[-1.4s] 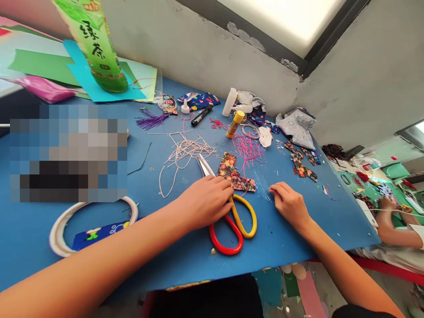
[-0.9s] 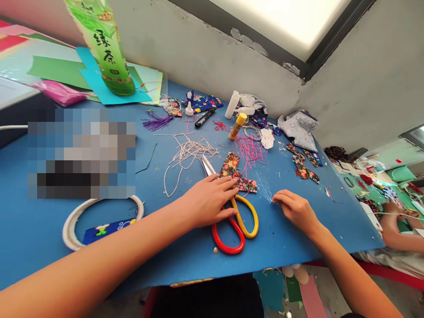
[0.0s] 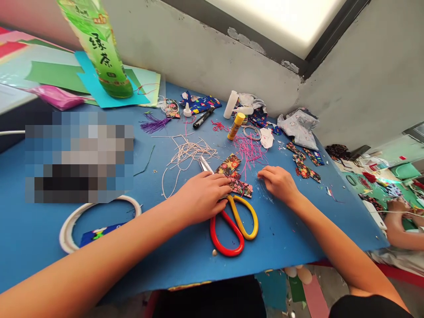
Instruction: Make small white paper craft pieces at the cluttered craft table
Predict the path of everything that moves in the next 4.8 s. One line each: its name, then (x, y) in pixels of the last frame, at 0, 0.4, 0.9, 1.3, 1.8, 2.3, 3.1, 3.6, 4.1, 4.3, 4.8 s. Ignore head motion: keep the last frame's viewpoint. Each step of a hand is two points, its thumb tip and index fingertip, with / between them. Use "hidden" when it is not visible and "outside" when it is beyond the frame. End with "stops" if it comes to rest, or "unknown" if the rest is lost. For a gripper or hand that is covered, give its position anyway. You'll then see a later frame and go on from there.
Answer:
tiny white paper piece: (258, 177) (268, 197) (263, 188) (275, 199) (266, 186) (258, 174) (262, 183) (267, 199) (260, 180) (267, 193) (269, 190)
right hand: (256, 179)/(256, 174) (276, 190)/(269, 196) (268, 184)/(262, 188) (281, 194)/(275, 198) (269, 183)/(267, 185) (258, 175)/(259, 172) (263, 183)/(264, 181) (271, 194)/(267, 196) (259, 181)/(261, 177) (270, 191)/(267, 191) (271, 188)/(268, 190)

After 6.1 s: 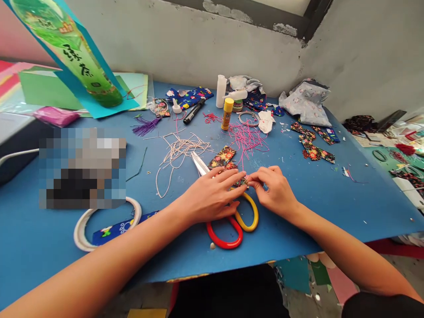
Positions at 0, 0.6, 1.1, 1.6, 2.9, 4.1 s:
tiny white paper piece: (247, 179) (250, 181) (271, 183) (278, 188) (274, 180) (271, 181)
left hand: (237, 202)/(247, 187) (236, 202)/(247, 187) (236, 194)/(237, 179) stops
right hand: (250, 180)/(248, 184) (251, 179)/(252, 185) (274, 179)/(273, 182) (281, 182)/(278, 187) (275, 175)/(273, 178) (275, 176)/(271, 180)

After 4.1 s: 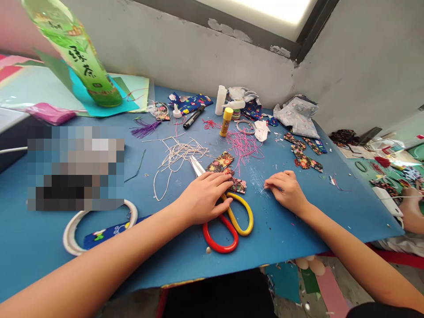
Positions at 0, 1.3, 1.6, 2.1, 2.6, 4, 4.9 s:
tiny white paper piece: (265, 187) (254, 174) (262, 178) (257, 178) (272, 169) (269, 186) (274, 205)
right hand: (269, 182)/(265, 186) (255, 169)/(253, 172) (261, 175)/(262, 176) (260, 174)/(258, 176) (266, 175)/(265, 176) (270, 183)/(270, 184) (281, 200)/(275, 203)

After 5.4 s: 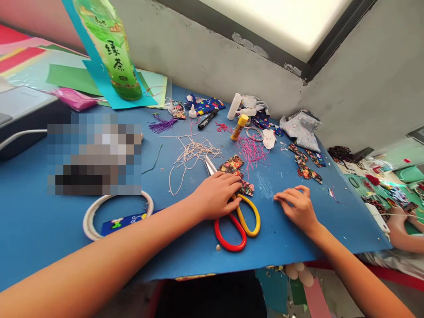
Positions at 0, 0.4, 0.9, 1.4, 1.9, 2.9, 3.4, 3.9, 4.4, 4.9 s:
tiny white paper piece: (274, 199) (273, 193) (273, 194) (274, 196) (275, 196) (270, 190) (270, 181) (273, 188) (276, 186) (272, 202)
right hand: (278, 195)/(275, 198) (276, 189)/(274, 192) (278, 192)/(274, 195) (279, 193)/(274, 197) (280, 194)/(275, 198) (270, 192)/(270, 187) (269, 184)/(269, 177) (273, 192)/(273, 187) (282, 187)/(276, 189) (281, 199)/(274, 203)

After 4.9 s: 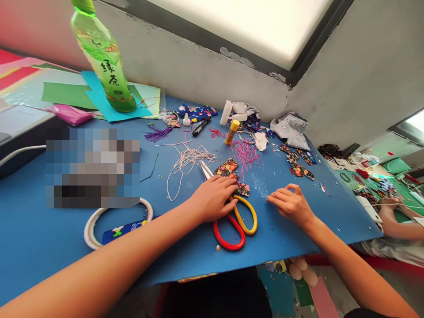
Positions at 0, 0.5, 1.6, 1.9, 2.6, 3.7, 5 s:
tiny white paper piece: (268, 201) (260, 185) (263, 181) (269, 196) (257, 176) (257, 175) (261, 194)
right hand: (275, 196)/(269, 201) (268, 183)/(261, 186) (262, 185)/(262, 181) (267, 194)/(265, 191) (256, 177)/(254, 172) (256, 174)/(256, 171) (266, 191)/(262, 194)

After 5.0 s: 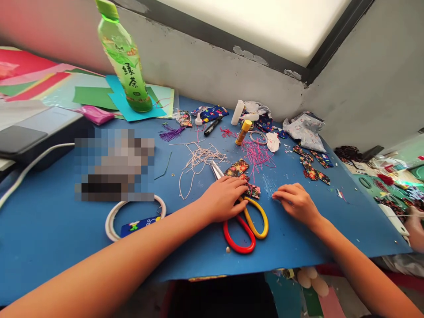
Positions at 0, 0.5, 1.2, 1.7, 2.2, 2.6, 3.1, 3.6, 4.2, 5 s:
tiny white paper piece: (272, 197) (266, 186) (266, 183) (270, 184) (278, 186) (279, 189) (277, 191) (281, 175) (284, 170) hidden
left hand: (248, 202)/(250, 192) (248, 202)/(250, 191) (247, 201)/(249, 191) (247, 202)/(249, 191) (247, 201)/(250, 190) (248, 202)/(251, 190) (248, 202)/(251, 190) (244, 192)/(247, 187) (238, 186)/(242, 182) (237, 191)/(238, 177)
right hand: (278, 195)/(273, 197) (269, 183)/(269, 179) (274, 176)/(268, 179) (276, 180)/(270, 184) (282, 185)/(275, 189) (286, 189)/(276, 192) (286, 188)/(277, 192) (283, 176)/(277, 174) (288, 167)/(283, 161) (288, 169)/(285, 172)

